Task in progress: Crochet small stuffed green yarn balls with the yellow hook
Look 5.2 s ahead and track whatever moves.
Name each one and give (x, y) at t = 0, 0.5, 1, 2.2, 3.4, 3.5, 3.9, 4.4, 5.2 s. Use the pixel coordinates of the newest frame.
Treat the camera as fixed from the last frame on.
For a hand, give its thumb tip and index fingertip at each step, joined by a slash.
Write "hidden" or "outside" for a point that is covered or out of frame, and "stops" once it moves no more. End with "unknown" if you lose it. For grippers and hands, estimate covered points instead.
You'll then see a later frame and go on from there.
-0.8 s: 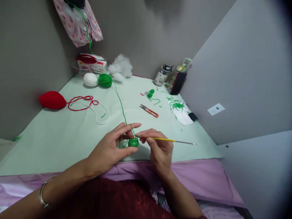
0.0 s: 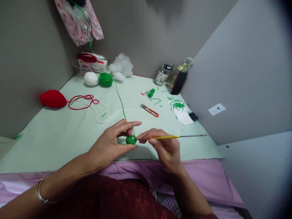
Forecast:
yellow-handled crochet hook: (168, 137) (162, 172) (169, 162) (167, 134) (167, 131) (169, 133) (152, 171) (174, 154) (172, 136)
small green crocheted ball: (131, 141) (134, 137) (135, 135) (132, 142) (134, 140) (134, 140) (134, 138) (137, 144) (131, 147)
left hand: (138, 144)/(143, 122) (141, 139)/(141, 119) (138, 138)/(139, 124) (135, 144)/(140, 123) (141, 144)/(143, 122) (141, 144)/(144, 122) (141, 140)/(142, 123) (141, 145)/(144, 124) (133, 139)/(147, 134)
right hand: (149, 140)/(142, 139) (144, 147)/(137, 144) (149, 144)/(141, 141) (157, 135)/(153, 136) (154, 134)/(148, 135) (153, 136)/(147, 137) (141, 147)/(133, 143) (154, 146)/(148, 145) (158, 138)/(153, 138)

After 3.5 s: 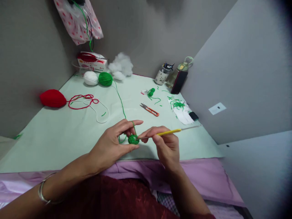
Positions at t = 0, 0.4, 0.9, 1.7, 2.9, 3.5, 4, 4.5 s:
yellow-handled crochet hook: (169, 132) (152, 170) (173, 153) (172, 135) (170, 137) (170, 141) (168, 140) (159, 144)
small green crocheted ball: (134, 140) (134, 138) (137, 143) (130, 147) (134, 141) stops
left hand: (140, 143)/(144, 122) (141, 139)/(142, 122) (141, 144)/(144, 124) (133, 139)/(147, 133) (142, 145)/(142, 119) (142, 144)/(142, 120) (144, 145)/(142, 116) (144, 145)/(139, 116)
right hand: (152, 135)/(147, 136) (141, 147)/(133, 143) (154, 146)/(148, 144) (158, 137)/(153, 138) (154, 139)/(148, 141) (150, 140)/(144, 141) (149, 138)/(143, 138) (140, 142)/(137, 139)

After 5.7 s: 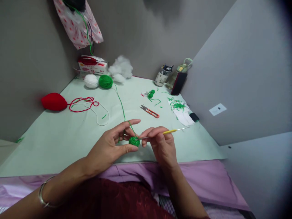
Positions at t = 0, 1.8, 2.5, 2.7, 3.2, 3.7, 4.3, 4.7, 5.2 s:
yellow-handled crochet hook: (167, 132) (167, 179) (168, 186) (174, 169) (173, 183) (180, 158) (174, 142) (169, 140) (170, 154)
small green crocheted ball: (134, 142) (135, 143) (138, 146) (138, 145) (137, 146) (131, 144) (133, 148) (128, 147) (139, 147)
left hand: (140, 146)/(140, 121) (140, 145)/(133, 121) (145, 148)/(138, 118) (144, 147)/(135, 117) (141, 146)/(142, 124) (135, 145)/(135, 120) (135, 139)/(145, 132) (136, 135)/(146, 135) (142, 147)/(144, 129)
right hand: (158, 133)/(151, 136) (143, 161)/(136, 154) (145, 160)/(142, 151) (152, 154)/(142, 149) (150, 159)/(148, 154) (155, 150)/(150, 148) (160, 143)/(156, 143) (157, 141)/(153, 142) (149, 143)/(145, 141)

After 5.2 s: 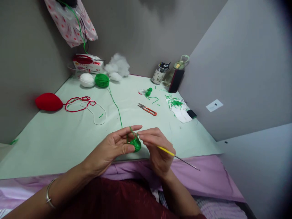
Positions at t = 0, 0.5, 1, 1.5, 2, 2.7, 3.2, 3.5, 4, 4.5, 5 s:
yellow-handled crochet hook: (165, 150) (162, 145) (164, 140) (166, 137) (170, 141) (172, 158) (162, 165) (152, 173) (173, 147) (167, 136) (170, 143)
small green crocheted ball: (135, 145) (130, 141) (131, 141) (131, 140) (132, 140) (132, 140) (135, 141) (137, 139) (131, 141) (133, 141) (135, 145)
left hand: (138, 145)/(140, 127) (138, 146)/(135, 113) (138, 145)/(134, 113) (137, 144)/(135, 115) (136, 142)/(135, 119) (136, 142)/(137, 119) (140, 144)/(138, 119) (138, 138)/(139, 124) (133, 138)/(138, 124) (136, 138)/(141, 128) (138, 142)/(140, 122)
right hand: (145, 141)/(140, 139) (144, 142)/(139, 141) (149, 138)/(144, 139) (154, 137)/(147, 138) (156, 140)/(149, 140) (152, 149)/(145, 146) (146, 147)/(140, 145) (140, 148)/(136, 145) (155, 142)/(150, 140) (160, 135)/(154, 137) (154, 139)/(149, 138)

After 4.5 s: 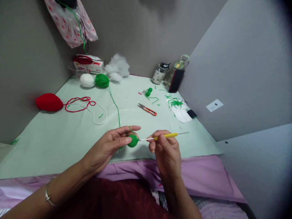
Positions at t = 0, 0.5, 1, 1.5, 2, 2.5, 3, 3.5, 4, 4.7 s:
yellow-handled crochet hook: (167, 136) (169, 143) (164, 144) (162, 145) (157, 143) (165, 139) (161, 137) (164, 132) (163, 137) (157, 144)
small green crocheted ball: (133, 141) (135, 145) (135, 139) (136, 138) (131, 134) (126, 136) (129, 135) (127, 136) (124, 140) (127, 139)
left hand: (135, 138)/(141, 128) (138, 142)/(139, 122) (134, 132)/(138, 121) (140, 140)/(131, 114) (133, 135)/(133, 115) (130, 132)/(134, 117) (135, 135)/(134, 116) (129, 127)/(136, 119) (129, 131)/(134, 117) (130, 129)/(133, 119)
right hand: (159, 135)/(153, 136) (153, 139)/(149, 138) (148, 137)/(143, 134) (146, 137)/(141, 134) (143, 136)/(138, 130) (152, 133)/(146, 132) (143, 132)/(136, 130) (153, 129)/(147, 131) (147, 132)/(141, 132) (141, 136)/(134, 130)

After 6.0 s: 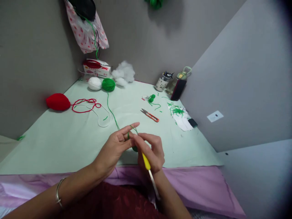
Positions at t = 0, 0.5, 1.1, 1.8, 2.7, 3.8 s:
yellow-handled crochet hook: (146, 161) (160, 143) (170, 140) (168, 133) (125, 80) (152, 108)
small green crocheted ball: (135, 148) (130, 148) (128, 145) (126, 144) (119, 104) (123, 122)
orange thread snips: (150, 116) (150, 116) (150, 116) (150, 116) (143, 111) (141, 120)
left hand: (139, 135)/(138, 121) (139, 135)/(138, 122) (138, 133)/(140, 125) (138, 131)/(140, 124) (118, 91)/(119, 96) (136, 115)/(132, 120)
right hand: (141, 142)/(136, 137) (142, 138)/(136, 134) (153, 136)/(147, 133) (154, 131)/(148, 130) (147, 108)/(144, 115) (147, 105)/(142, 102)

